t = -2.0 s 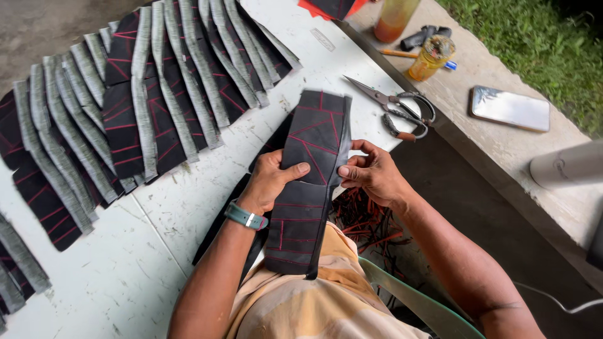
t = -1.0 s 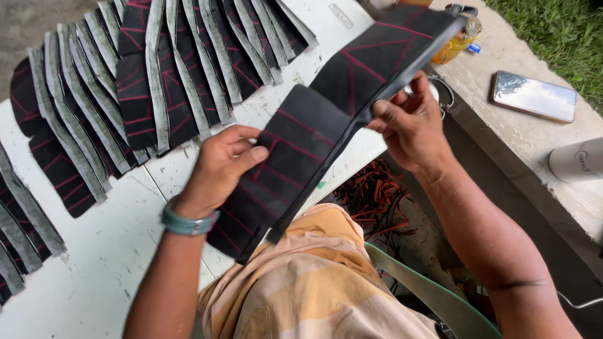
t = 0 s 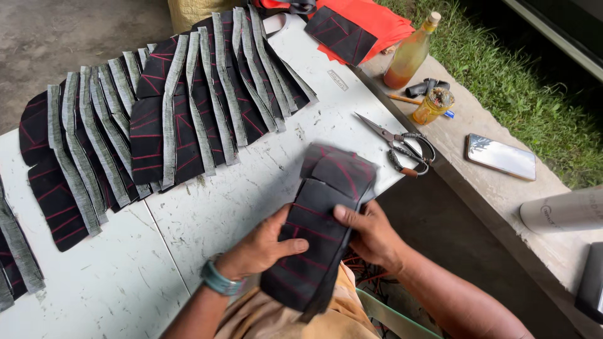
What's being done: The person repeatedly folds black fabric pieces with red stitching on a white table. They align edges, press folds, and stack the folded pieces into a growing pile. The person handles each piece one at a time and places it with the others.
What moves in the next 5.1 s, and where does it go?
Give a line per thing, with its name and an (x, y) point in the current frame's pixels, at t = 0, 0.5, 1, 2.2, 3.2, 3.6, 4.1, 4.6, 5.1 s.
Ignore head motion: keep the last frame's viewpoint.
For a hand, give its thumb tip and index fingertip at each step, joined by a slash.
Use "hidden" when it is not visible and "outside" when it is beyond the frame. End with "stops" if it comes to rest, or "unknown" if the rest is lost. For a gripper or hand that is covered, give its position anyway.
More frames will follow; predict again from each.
black fabric piece with red stitching: (325, 198) (354, 42) (347, 68) (318, 92) stops
black fabric piece with red stitching: (322, 200) (357, 50) hidden hidden hidden hidden hidden hidden hidden
black fabric piece with red stitching: (47, 165) (47, 165) (47, 165) (47, 165) (3, 144) (9, 110) (226, 33) (243, 175) (252, 175)
pile of black fabric pieces with grey strips: (212, 99) (212, 99) (212, 99) (183, 91) (162, 101) (172, 135) stops
pile of black fabric pieces with grey strips: (102, 137) (102, 137) (102, 137) (81, 114) (65, 145) stops
left hand: (308, 246)/(312, 198) (296, 222)/(289, 197) (239, 202)/(234, 196) (158, 169)/(137, 147) (14, 165)/(13, 170) (28, 163)/(24, 166) (200, 114)/(191, 107) (244, 217)/(238, 202) (258, 177)/(264, 170)
right hand: (338, 210)/(330, 193) (363, 62)/(363, 46) (358, 87)/(373, 54) (231, 120)/(239, 88) (247, 138)/(245, 104) (236, 139)/(236, 98) (304, 159)/(292, 86) (302, 181)/(292, 163) (272, 199)/(265, 191)

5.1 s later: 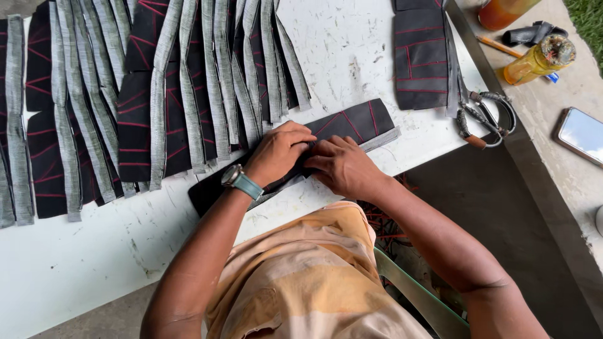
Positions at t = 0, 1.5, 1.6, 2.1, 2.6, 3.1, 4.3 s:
left hand: (303, 146)/(312, 137) (285, 160)/(290, 148) (284, 162)/(293, 151) (283, 169)/(297, 152) (303, 148)/(315, 137) (311, 150)/(322, 137) (340, 151)/(352, 130)
right hand: (316, 177)/(309, 166) (292, 179)/(289, 170) (297, 175)/(294, 172) (301, 188)/(292, 181) (311, 175)/(306, 166) (316, 176)/(311, 171) (345, 180)/(335, 162)

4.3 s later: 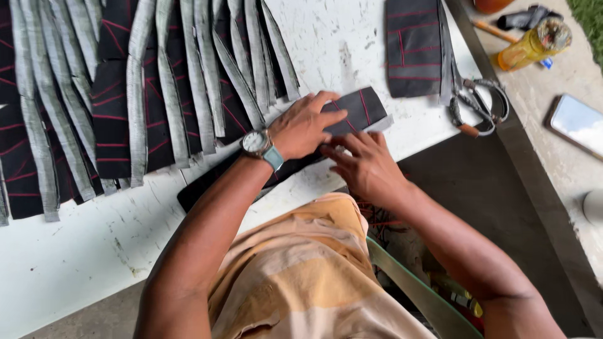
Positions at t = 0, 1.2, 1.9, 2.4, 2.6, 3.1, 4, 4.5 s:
left hand: (329, 140)/(341, 117) (346, 126)/(357, 106) (349, 129)/(362, 111) (353, 129)/(371, 111) (354, 128)/(371, 110) (354, 131)/(370, 112) (290, 176)/(304, 161) (298, 195)/(302, 166)
right hand: (334, 171)/(323, 152) (354, 164)/(344, 152) (375, 152)/(358, 138) (387, 145)/(376, 130) (386, 142)/(374, 131) (397, 144)/(397, 121) (383, 161)/(380, 124) (337, 185)/(328, 149)

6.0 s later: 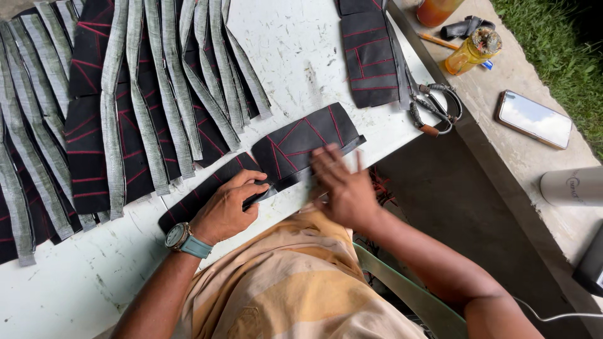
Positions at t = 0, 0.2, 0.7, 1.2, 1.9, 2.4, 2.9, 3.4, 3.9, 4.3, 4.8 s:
black fabric piece with red stitching: (260, 169) (262, 165) (291, 153) (289, 158) (302, 145) (301, 144) (300, 148) (298, 153) (302, 152) (300, 149) (303, 153)
left hand: (252, 203)/(265, 186) (254, 201)/(267, 185) (282, 182)/(291, 177) (254, 183)/(260, 176) (233, 181)/(246, 164) (244, 182)/(247, 162) (240, 183)/(244, 163) (245, 189)/(251, 171) (263, 183)/(270, 171) (264, 183)/(268, 173) (278, 180)/(285, 169)
right hand: (319, 201)/(315, 162) (290, 215)/(275, 179) (331, 188)/(331, 153) (297, 191)/(283, 170) (232, 215)/(225, 206) (232, 217)/(228, 217) (244, 206)/(237, 205) (255, 210)/(244, 204) (265, 217)/(265, 211) (276, 201)/(268, 197) (289, 195)/(275, 188)

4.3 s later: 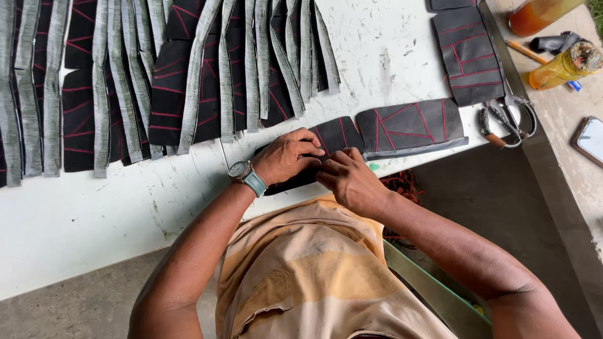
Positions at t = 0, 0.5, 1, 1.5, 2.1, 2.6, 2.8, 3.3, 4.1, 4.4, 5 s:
black fabric piece with red stitching: (359, 137) (363, 140) (363, 144) (363, 147) (365, 142) (371, 140) (378, 135) stops
left hand: (317, 163)/(321, 155) (331, 163)/(340, 154) (342, 163)/(347, 152) (346, 162)/(348, 152) (357, 158)/(362, 148) (361, 152)/(366, 144) (371, 142)/(374, 132) (313, 203)/(317, 177) (283, 207)/(283, 185) (328, 189)/(331, 161) (288, 192)/(288, 187)
right hand: (326, 183)/(318, 177) (342, 179)/(329, 169) (350, 183)/(342, 169) (361, 192)/(353, 167) (371, 185)/(355, 173) (386, 175)/(379, 156) (385, 175)/(380, 149) (381, 176)/(380, 150) (379, 182)/(373, 152) (381, 185)/(379, 153) (374, 183)/(376, 149)

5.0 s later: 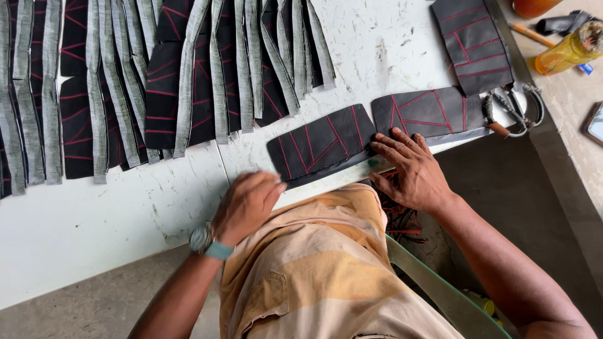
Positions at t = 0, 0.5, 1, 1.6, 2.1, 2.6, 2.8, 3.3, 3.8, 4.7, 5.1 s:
black fabric piece with red stitching: (373, 127) (375, 125) (372, 122) (375, 121) (377, 120) (373, 123) (376, 122) (374, 122) (372, 151) (377, 154) (379, 156)
left hand: (286, 188)/(285, 183) (312, 158)/(326, 144) (311, 152)/(325, 142) (312, 145)/(328, 140) (310, 147)/(327, 141) (311, 151)/(327, 143) (312, 150)/(329, 141) (309, 149)/(326, 141) (317, 222)/(327, 183) (369, 192)/(377, 170) (368, 188)/(371, 176)
right hand: (373, 176)/(374, 142) (316, 226)/(302, 191) (310, 214)/(308, 173) (308, 200)/(306, 160) (286, 224)/(277, 194) (387, 167)/(394, 129) (387, 164)/(389, 143) (329, 212)/(325, 179) (432, 150)/(427, 158) (396, 182)/(389, 182) (390, 187)/(391, 182)

